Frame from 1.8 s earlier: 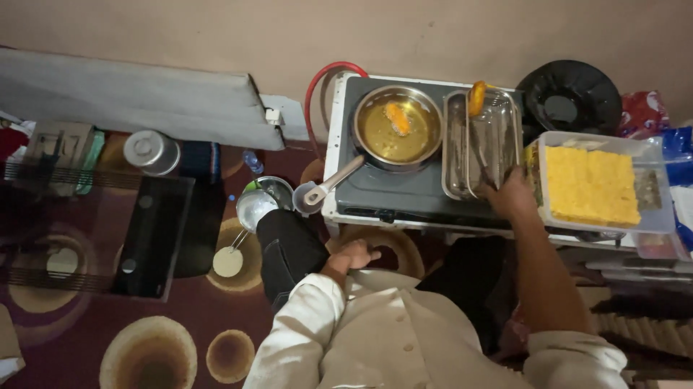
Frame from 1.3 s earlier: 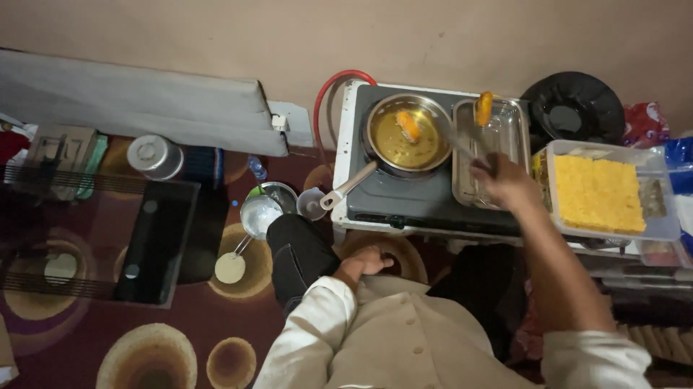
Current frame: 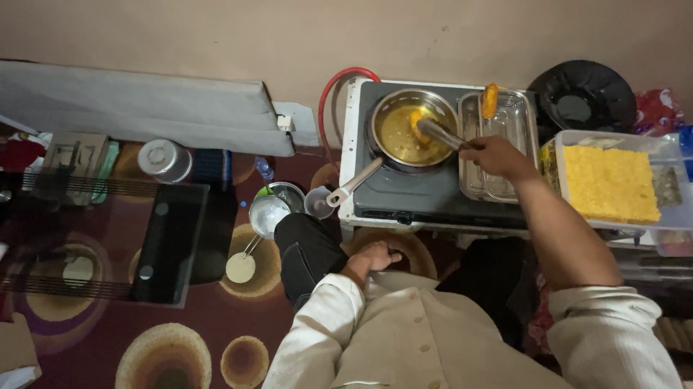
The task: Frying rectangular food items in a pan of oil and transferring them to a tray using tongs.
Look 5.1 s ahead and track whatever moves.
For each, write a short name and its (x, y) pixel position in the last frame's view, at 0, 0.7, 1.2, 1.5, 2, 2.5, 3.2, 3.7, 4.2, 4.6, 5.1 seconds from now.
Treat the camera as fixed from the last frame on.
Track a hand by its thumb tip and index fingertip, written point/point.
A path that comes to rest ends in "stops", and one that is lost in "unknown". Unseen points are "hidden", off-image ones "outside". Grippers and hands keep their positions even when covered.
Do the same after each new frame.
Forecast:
metal tongs with dark grips: (446, 135) (434, 136) (446, 125) (447, 122) (445, 121) (446, 118) (443, 123) (475, 111) (520, 111) (517, 111) (535, 107)
golden-brown fried stick: (419, 124) (412, 123) (423, 105) (425, 102) (422, 100) (426, 93) (422, 97) (460, 78) (507, 93) (503, 97) (503, 99)
right hand: (455, 153)/(466, 148) (443, 155)/(457, 147) (454, 144)/(463, 139) (459, 146)/(466, 135) (457, 143)/(465, 133) (457, 142)/(463, 133) (451, 145)/(463, 135) (484, 137)/(485, 137) (520, 134)/(528, 131) (519, 132)/(534, 129) (533, 127)/(548, 124)

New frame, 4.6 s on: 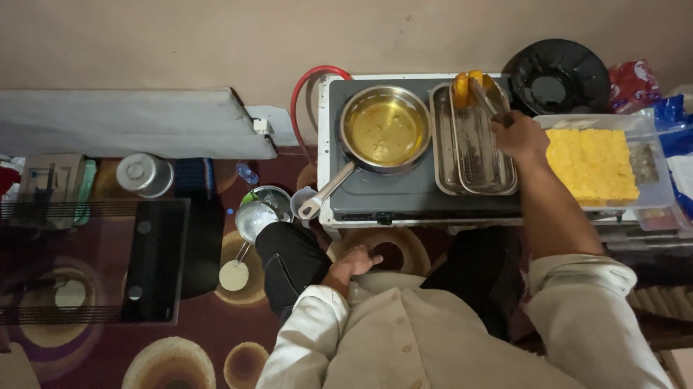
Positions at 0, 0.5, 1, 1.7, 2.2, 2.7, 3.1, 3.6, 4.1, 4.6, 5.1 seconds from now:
metal tongs with dark grips: (489, 102) (507, 96) (645, 141) (613, 169) (685, 179) (630, 190) (628, 187) (638, 192) (642, 188) (637, 190) (646, 186)
left hand: (384, 257)/(370, 257) (386, 255)/(369, 256) (390, 263)/(383, 267) (384, 273)/(376, 276) (368, 271)/(361, 278) (366, 272)/(360, 276) (366, 275)/(360, 278) (370, 274)/(364, 276) (374, 266)/(363, 273) stops
right hand: (491, 125)/(507, 120) (505, 118)/(520, 114) (651, 168)/(665, 162) (623, 190)/(631, 187) outside (678, 206)/(664, 174) outside/(657, 184) outside/(666, 173) outside/(666, 172) (691, 205)/(663, 176) outside/(680, 171)

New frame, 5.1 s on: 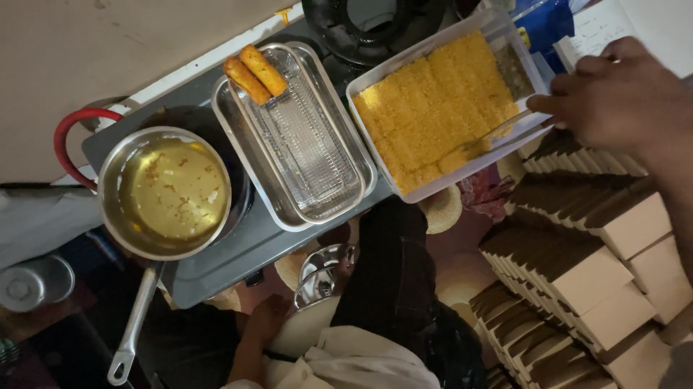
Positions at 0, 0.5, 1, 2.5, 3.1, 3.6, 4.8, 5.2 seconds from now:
metal tongs with dark grips: (509, 131) (507, 100) (497, 105) (205, 186) (195, 177) (210, 187) (325, 157) (320, 161)
yellow breaded stick: (463, 156) (442, 114) (439, 112) (155, 213) (158, 220) (160, 206) (191, 190) (191, 190)
left hand: (290, 303)/(288, 306) (293, 306)/(293, 308) (293, 301)/(291, 303) (276, 303)/(274, 292) (285, 298)/(283, 284) (284, 300)/(280, 288) (298, 295)/(293, 289) (294, 299)/(290, 292)
right hand: (591, 128)/(539, 101) (554, 110)/(547, 69) (537, 116)/(529, 82) (227, 207)/(226, 172) (225, 204)/(216, 166) (238, 210)/(235, 175) (339, 199)/(362, 167) (330, 202)/(358, 178)

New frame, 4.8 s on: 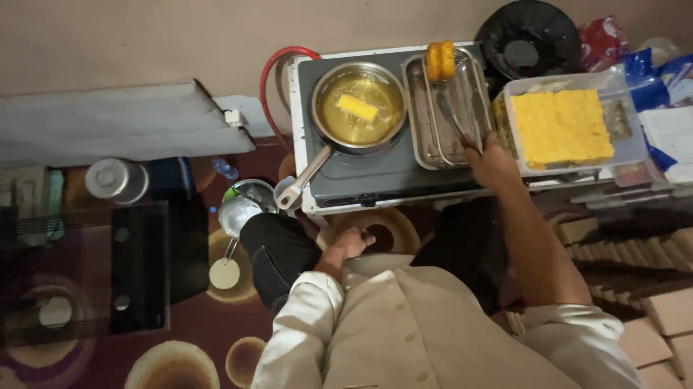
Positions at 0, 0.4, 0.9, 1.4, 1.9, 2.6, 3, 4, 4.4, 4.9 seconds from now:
right hand: (468, 151)/(488, 138) (459, 150)/(482, 145) (456, 205)/(460, 192) (507, 274)/(501, 248) (485, 313)/(468, 286) (488, 299)/(462, 285) (491, 304)/(462, 286) stops

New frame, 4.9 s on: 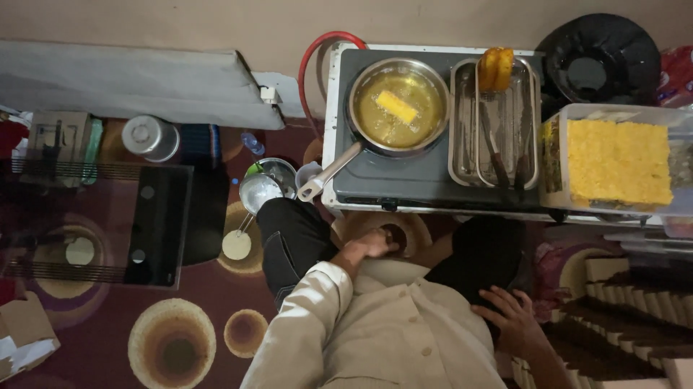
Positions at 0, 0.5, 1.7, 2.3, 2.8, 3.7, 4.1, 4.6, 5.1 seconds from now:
right hand: (495, 334)/(473, 309) (486, 335)/(471, 308) (497, 333)/(470, 311) (487, 332)/(471, 308) (490, 327)/(471, 304) (497, 317)/(470, 301) (482, 325)/(469, 301) stops

